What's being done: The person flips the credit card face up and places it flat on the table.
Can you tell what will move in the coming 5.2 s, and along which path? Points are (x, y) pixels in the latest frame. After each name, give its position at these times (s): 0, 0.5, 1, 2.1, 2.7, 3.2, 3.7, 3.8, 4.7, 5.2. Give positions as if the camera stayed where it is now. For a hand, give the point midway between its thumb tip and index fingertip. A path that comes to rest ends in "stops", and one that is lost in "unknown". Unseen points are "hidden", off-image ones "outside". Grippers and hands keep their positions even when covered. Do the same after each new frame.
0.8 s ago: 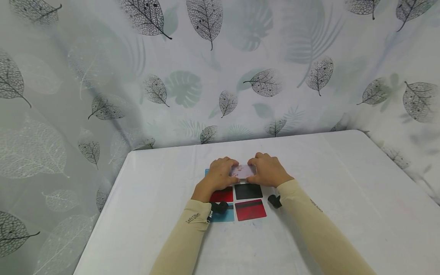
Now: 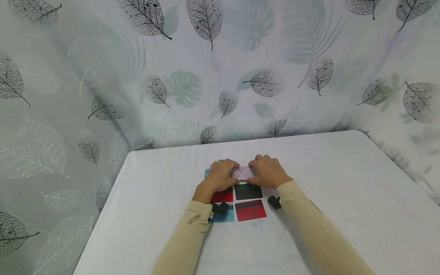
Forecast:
left hand: (241, 172) (240, 173) (240, 174) (233, 175) (223, 183) (221, 193) stops
right hand: (251, 174) (251, 174) (251, 174) (245, 174) (237, 179) (233, 186) (231, 189) stops

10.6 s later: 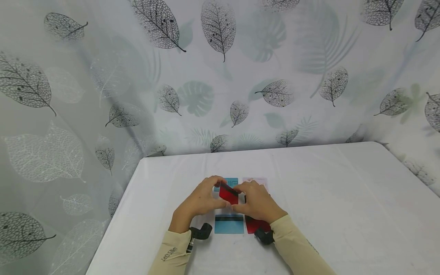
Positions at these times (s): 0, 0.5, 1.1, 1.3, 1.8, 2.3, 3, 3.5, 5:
left hand: (229, 193) (232, 194) (231, 195) (231, 195) (233, 194) (233, 196) (232, 198) (231, 200) (228, 202)

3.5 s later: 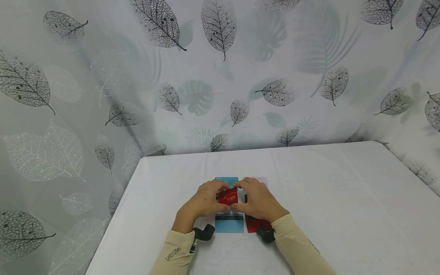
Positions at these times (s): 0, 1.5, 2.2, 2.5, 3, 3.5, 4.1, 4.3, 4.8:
red VIP card: (228, 197) (227, 200) (228, 200) (227, 202) (237, 200) (237, 200) (237, 200) (237, 200) hidden
black VIP card: (246, 199) (246, 199) (246, 199) (246, 199) (246, 199) (246, 199) (246, 199) (246, 199) (266, 199)
left hand: (231, 199) (228, 201) (228, 202) (227, 202) (234, 197) (244, 198) (249, 201) stops
right hand: (235, 197) (238, 200) (238, 200) (239, 201) (245, 198) (253, 196) (259, 199) (262, 199) (265, 199)

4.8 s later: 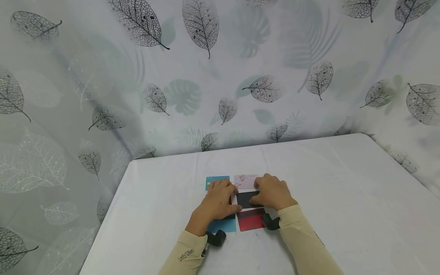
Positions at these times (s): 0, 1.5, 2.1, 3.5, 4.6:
black VIP card: (249, 199) (246, 196) (245, 196) (241, 194) (242, 192)

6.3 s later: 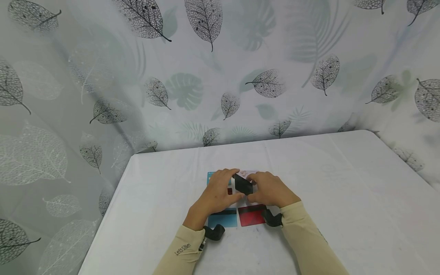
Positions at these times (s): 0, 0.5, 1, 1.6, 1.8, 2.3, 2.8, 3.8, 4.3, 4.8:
left hand: (243, 183) (243, 184) (245, 185) (246, 186) (246, 186) (244, 186) (245, 186) (245, 188) stops

